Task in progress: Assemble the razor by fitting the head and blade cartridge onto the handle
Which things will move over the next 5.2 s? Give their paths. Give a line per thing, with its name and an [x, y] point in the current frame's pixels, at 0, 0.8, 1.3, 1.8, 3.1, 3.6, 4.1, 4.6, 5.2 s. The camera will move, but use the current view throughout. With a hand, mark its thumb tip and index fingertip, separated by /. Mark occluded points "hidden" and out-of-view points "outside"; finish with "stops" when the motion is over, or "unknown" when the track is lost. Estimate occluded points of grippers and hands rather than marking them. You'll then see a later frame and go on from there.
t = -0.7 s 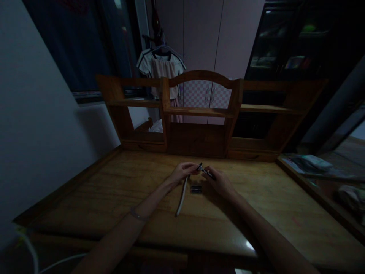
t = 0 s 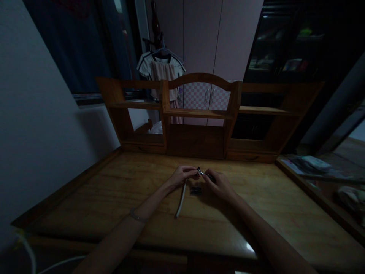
black and silver razor handle: [208, 176] [206, 177] [206, 176] [206, 176] [221, 170] [221, 170] [220, 170] [223, 170] [223, 162]
razor blade cartridge: [198, 170] [198, 170] [197, 171] [198, 170] [190, 177] [193, 178] [196, 185] stops
white toothbrush: [181, 199] [181, 199] [181, 199] [181, 199] [181, 199] [181, 199] [181, 199] [183, 193] [182, 155]
left hand: [198, 172]/[201, 172] [196, 171]/[199, 171] [196, 172]/[200, 171] [197, 173]/[200, 171] [197, 182]/[196, 182] [199, 182]/[198, 179] [199, 183]/[198, 177] [185, 195]/[179, 196] [181, 161]/[181, 162]
right hand: [205, 177]/[204, 178] [205, 176]/[205, 180] [205, 175]/[207, 183] [205, 174]/[208, 182] [221, 163]/[218, 172] [221, 163]/[217, 172] [220, 163]/[217, 172] [221, 166]/[219, 166] [220, 165]/[219, 162]

